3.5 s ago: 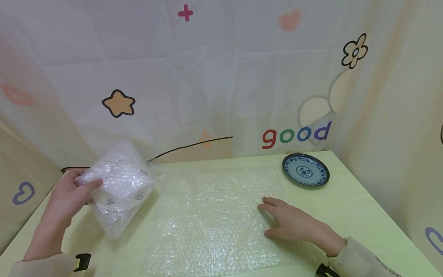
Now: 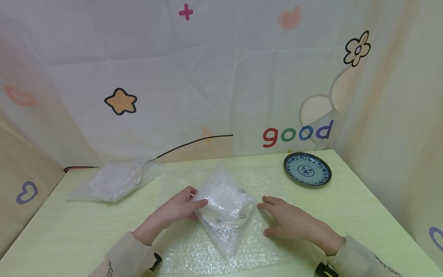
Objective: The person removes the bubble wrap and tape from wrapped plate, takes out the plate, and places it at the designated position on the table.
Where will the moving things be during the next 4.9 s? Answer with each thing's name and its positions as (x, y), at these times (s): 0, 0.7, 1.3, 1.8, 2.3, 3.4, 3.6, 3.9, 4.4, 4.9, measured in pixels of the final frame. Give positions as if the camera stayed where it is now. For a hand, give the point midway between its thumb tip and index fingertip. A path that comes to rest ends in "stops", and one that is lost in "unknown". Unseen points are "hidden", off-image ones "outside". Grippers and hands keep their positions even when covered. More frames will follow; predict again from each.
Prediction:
left hand: (206, 194) (207, 193) (216, 197) (220, 201) (221, 206) stops

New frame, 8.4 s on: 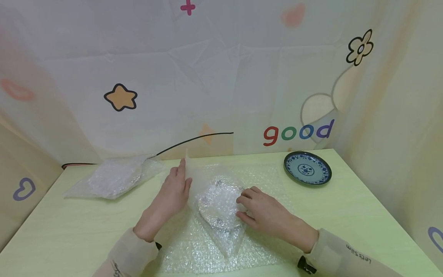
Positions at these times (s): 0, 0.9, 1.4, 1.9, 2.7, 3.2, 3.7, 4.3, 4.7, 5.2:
clear bubble wrap sheet: (219, 205) (217, 205) (217, 205) (216, 205) (215, 206) (213, 207) (211, 209) stops
left hand: (191, 167) (199, 168) (211, 180) (207, 182) (200, 188) (197, 195) (193, 205) (186, 216) (190, 214) (193, 210)

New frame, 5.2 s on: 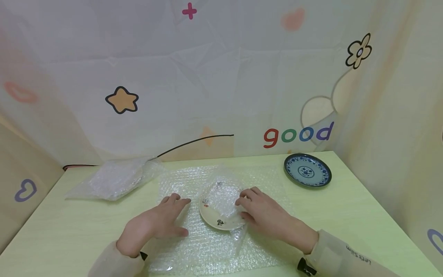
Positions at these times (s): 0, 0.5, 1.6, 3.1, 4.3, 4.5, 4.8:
clear bubble wrap sheet: (210, 212) (211, 212) (213, 212) (217, 210) stops
right hand: (240, 206) (242, 201) (247, 181) (258, 175) (259, 183) (261, 183) (262, 185)

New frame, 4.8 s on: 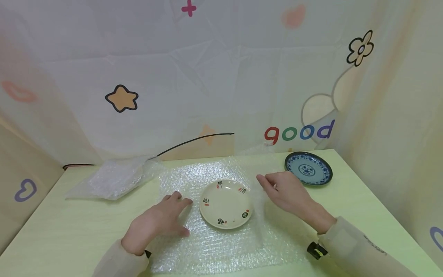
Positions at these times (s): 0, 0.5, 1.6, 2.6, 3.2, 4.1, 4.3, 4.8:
right hand: (263, 183) (266, 186) (271, 200) (272, 209) stops

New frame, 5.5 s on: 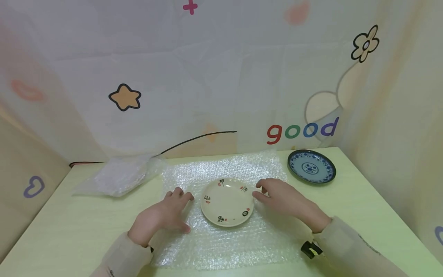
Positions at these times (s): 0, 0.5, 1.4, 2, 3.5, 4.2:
cream plate with small printed motifs: (227, 202) (227, 203) (229, 203) (249, 186) (298, 163) (313, 161)
right hand: (255, 190) (247, 190) (251, 187) (270, 177) (315, 166) (330, 166)

